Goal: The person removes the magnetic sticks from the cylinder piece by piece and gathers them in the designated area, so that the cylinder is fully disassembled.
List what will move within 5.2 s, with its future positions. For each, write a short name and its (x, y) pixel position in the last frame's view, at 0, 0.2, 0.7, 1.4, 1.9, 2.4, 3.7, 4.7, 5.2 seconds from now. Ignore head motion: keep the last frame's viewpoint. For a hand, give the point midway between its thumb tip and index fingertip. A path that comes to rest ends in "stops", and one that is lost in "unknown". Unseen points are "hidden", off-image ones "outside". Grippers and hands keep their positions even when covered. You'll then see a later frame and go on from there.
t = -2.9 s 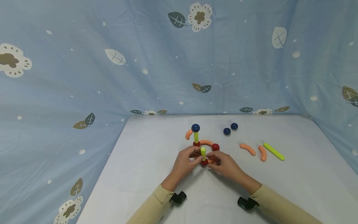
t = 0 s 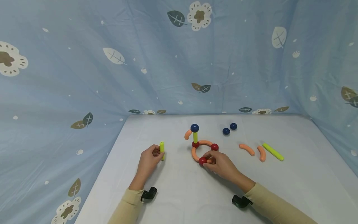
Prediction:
left hand: (161, 153) (158, 152) (154, 149) (154, 152) (154, 152) (154, 150) (176, 137) (187, 134) (187, 133)
right hand: (203, 164) (203, 164) (203, 164) (203, 163) (203, 163) (206, 161) (202, 136) (194, 130) (194, 129)

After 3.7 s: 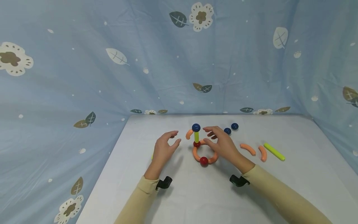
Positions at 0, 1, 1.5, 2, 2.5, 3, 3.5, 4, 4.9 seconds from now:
orange curved magnetic stick: (189, 134) (189, 133) (190, 132) (189, 132) (190, 132) (185, 134) (172, 142) (166, 146) (166, 149)
left hand: (178, 137) (188, 133) (189, 133) (189, 133) (189, 134) (185, 135) (172, 143) (164, 147) (165, 150)
right hand: (203, 136) (195, 130) stops

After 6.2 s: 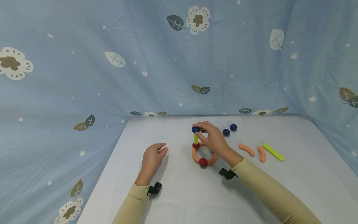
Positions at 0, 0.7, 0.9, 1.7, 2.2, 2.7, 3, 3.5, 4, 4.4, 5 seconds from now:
dark blue magnetic ball: (196, 129) (196, 129) (196, 129) (195, 129) (195, 129) (197, 129) (199, 129) (213, 132) (225, 135) (227, 138) (227, 139)
left hand: (165, 148) (176, 145) (180, 143) (193, 138) stops

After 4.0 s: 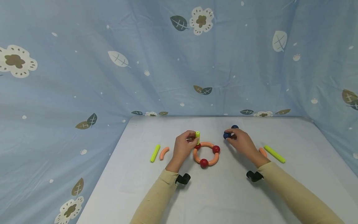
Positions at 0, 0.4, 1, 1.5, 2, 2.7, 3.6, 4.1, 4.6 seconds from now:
dark blue magnetic ball: (227, 136) (228, 139) (228, 139) (228, 139) (231, 142) stops
right hand: (226, 136) (228, 140) (228, 141) (228, 140) (226, 139) (210, 144) (199, 146) stops

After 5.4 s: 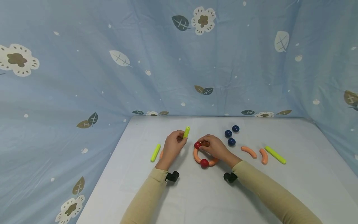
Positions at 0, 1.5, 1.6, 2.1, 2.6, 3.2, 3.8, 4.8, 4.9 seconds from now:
yellow-green straight magnetic stick: (186, 133) (174, 136) stops
left hand: (185, 137) (171, 138) (171, 138) (170, 138) (171, 138) (174, 137) (181, 141) (203, 161) (204, 163)
right hand: (198, 146) (198, 146) (198, 146) (198, 146) (198, 146) (205, 150) (210, 157) (210, 165) (210, 166)

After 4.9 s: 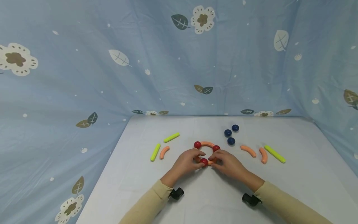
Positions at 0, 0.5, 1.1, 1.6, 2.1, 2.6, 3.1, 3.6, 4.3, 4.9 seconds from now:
left hand: (204, 162) (205, 165) (206, 165) (205, 167) (205, 166) (206, 166) (203, 163) (197, 157) (196, 154) (196, 153)
right hand: (210, 165) (208, 165) (208, 165) (210, 163) (210, 161) (211, 158) (212, 158) (211, 160) (204, 165) (202, 167)

